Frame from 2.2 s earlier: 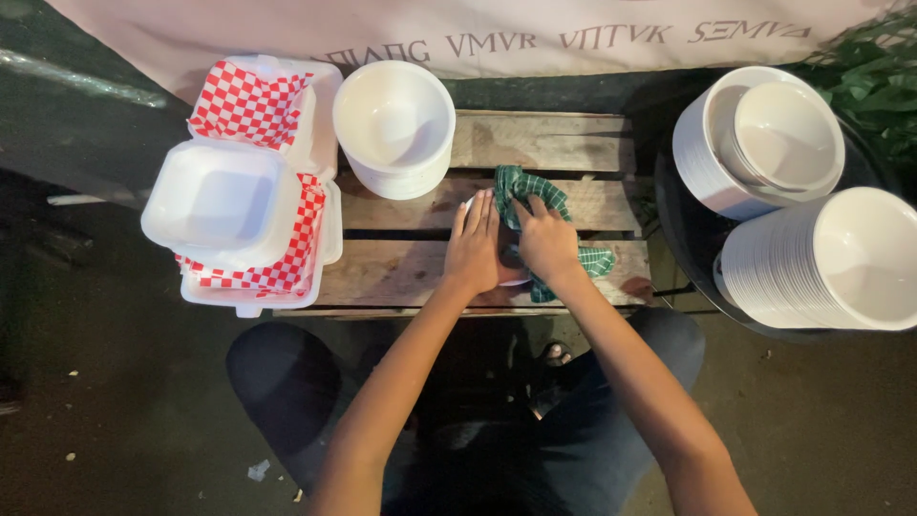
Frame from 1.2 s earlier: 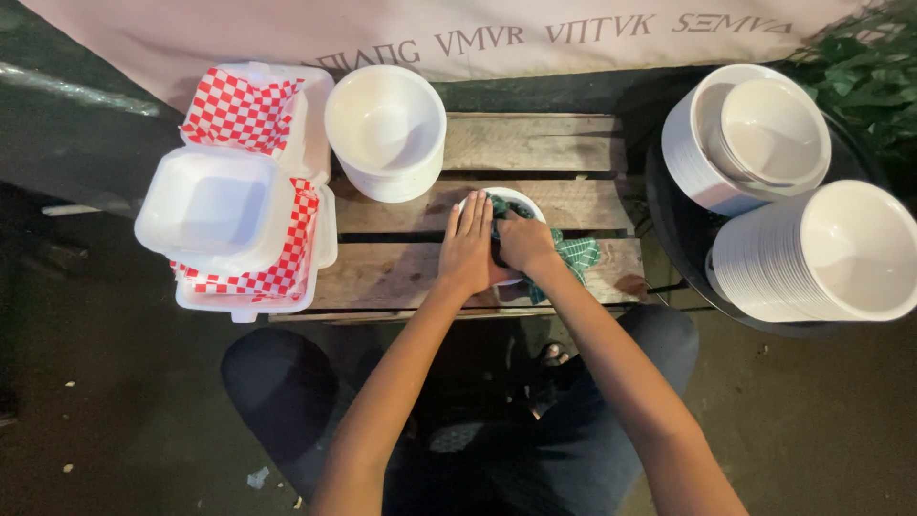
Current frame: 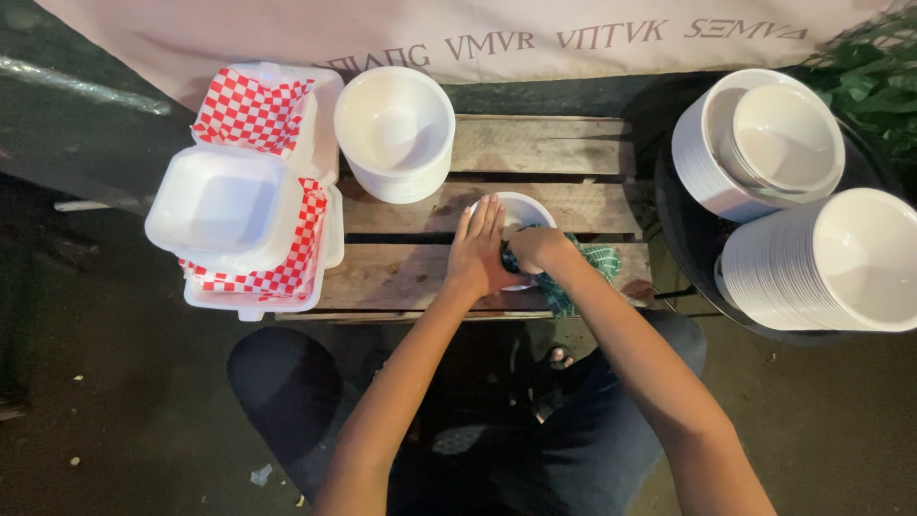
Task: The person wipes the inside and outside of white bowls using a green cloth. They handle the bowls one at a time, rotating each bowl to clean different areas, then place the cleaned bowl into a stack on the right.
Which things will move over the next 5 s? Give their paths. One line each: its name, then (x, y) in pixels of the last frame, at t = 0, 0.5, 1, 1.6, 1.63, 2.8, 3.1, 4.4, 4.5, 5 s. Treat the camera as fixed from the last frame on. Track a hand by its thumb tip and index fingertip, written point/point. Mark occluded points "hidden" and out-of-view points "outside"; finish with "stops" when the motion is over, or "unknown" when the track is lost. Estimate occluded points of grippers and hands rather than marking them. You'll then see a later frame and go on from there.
green checked cloth: (565, 267) (580, 262) (585, 260) (595, 265) (596, 265) (541, 228) (538, 226) (556, 255) (557, 259) (562, 259)
left hand: (529, 281)/(501, 205) (531, 280)/(504, 203) (533, 280)/(505, 204) (540, 284)/(503, 205) (540, 283)/(503, 205) (522, 275)/(500, 213) (518, 265)/(497, 213) (516, 271)/(499, 201) (520, 273)/(498, 201) (530, 277)/(498, 203)
right hand: (524, 262)/(520, 233) (539, 262)/(545, 267) (551, 256)/(555, 263) (591, 272)/(581, 249) (596, 268)/(586, 246) (534, 239)/(527, 209) (524, 240)/(517, 208) (518, 252)/(513, 239) (519, 256)/(512, 244) (517, 263)/(514, 254)

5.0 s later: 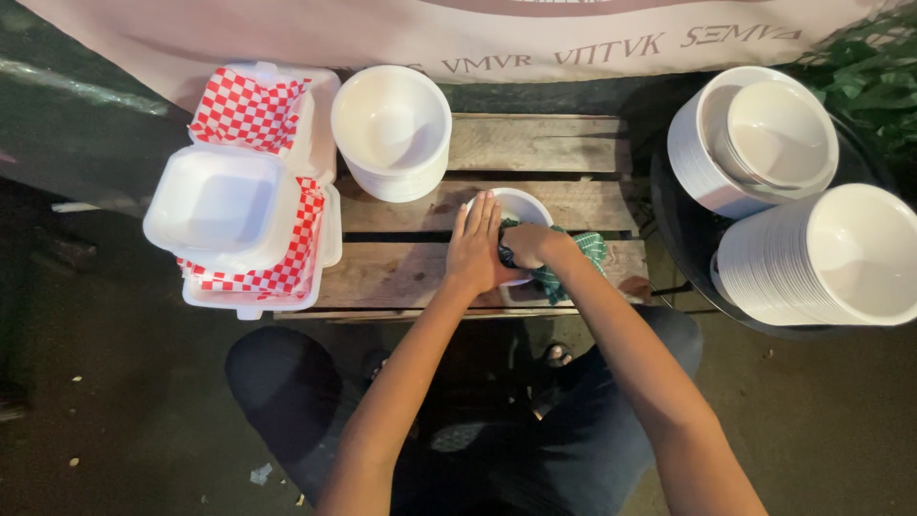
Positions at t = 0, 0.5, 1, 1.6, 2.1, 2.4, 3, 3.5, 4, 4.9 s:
green checked cloth: (562, 258) (582, 240) (585, 239) (588, 249) (581, 254) (557, 244) (523, 246) (524, 262) (531, 276) (583, 232)
left hand: (530, 276)/(497, 203) (526, 278)/(499, 202) (538, 278)/(500, 201) (537, 277)/(500, 203) (537, 276)/(499, 203) (534, 275)/(499, 203) (507, 270)/(491, 199) (501, 268)/(491, 197) (506, 270)/(492, 201) (527, 276)/(495, 201)
right hand: (516, 262)/(513, 253) (534, 253)/(535, 249) (560, 255)/(555, 244) (599, 249)/(592, 223) (582, 250)/(583, 231) (556, 238)/(558, 222) (511, 239)/(512, 219) (506, 244)/(505, 232) (509, 256)/(506, 242) (531, 238)/(531, 237)

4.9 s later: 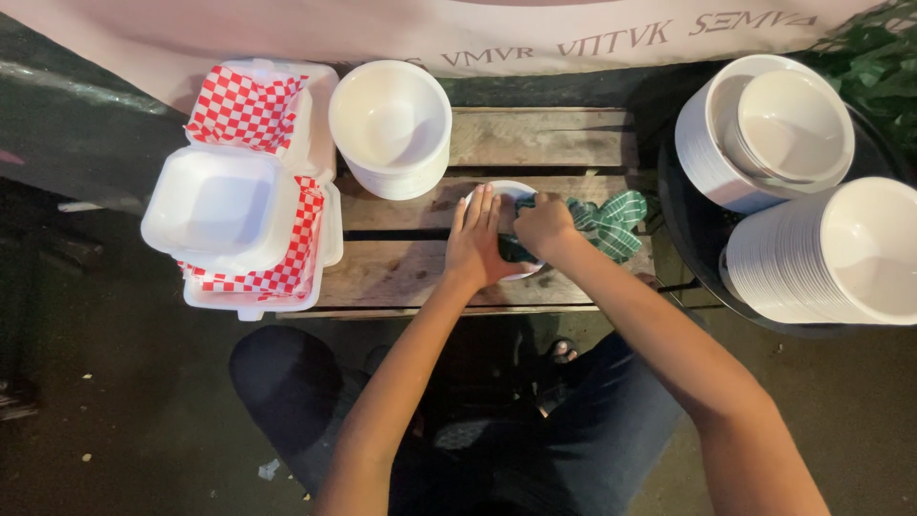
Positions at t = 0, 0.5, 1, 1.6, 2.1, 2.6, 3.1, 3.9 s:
green checked cloth: (587, 226) (577, 235) (568, 251) (572, 247) (526, 222) (533, 241) (550, 265) (585, 235)
left hand: (530, 272)/(497, 196) (536, 273)/(497, 197) (539, 271)/(497, 197) (537, 270)/(496, 197) (512, 267)/(495, 197) stops
right hand: (534, 233)/(534, 232) (567, 240)/(560, 230) (572, 254)/(559, 229) (575, 239)/(577, 213) (527, 235)/(513, 204) (514, 234)/(516, 228) (508, 250)/(505, 237) (508, 240)/(513, 229)

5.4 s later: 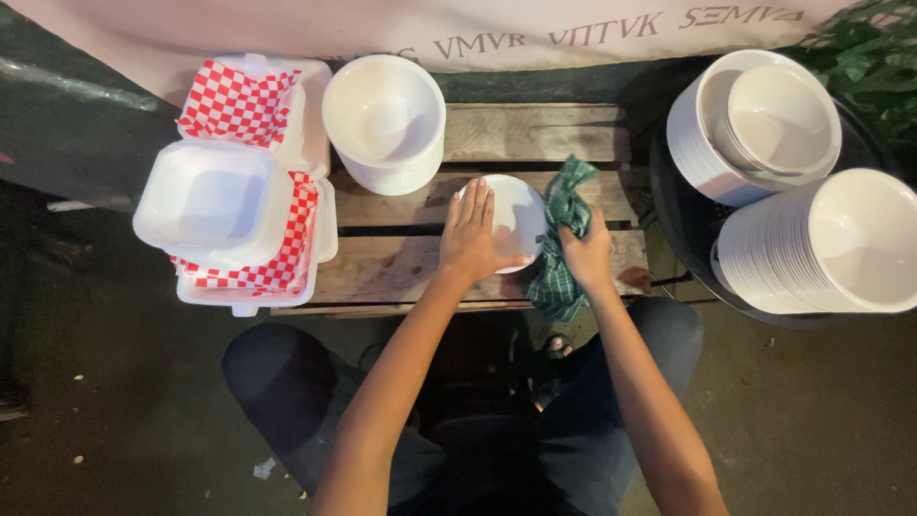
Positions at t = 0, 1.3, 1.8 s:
green checked cloth: (562, 239) (545, 255) (579, 242)
left hand: (532, 264)/(491, 194) (505, 260)/(486, 188) (506, 263)/(488, 190)
right hand: (565, 228)/(572, 204) (506, 240)/(508, 231) (513, 243)/(519, 229)

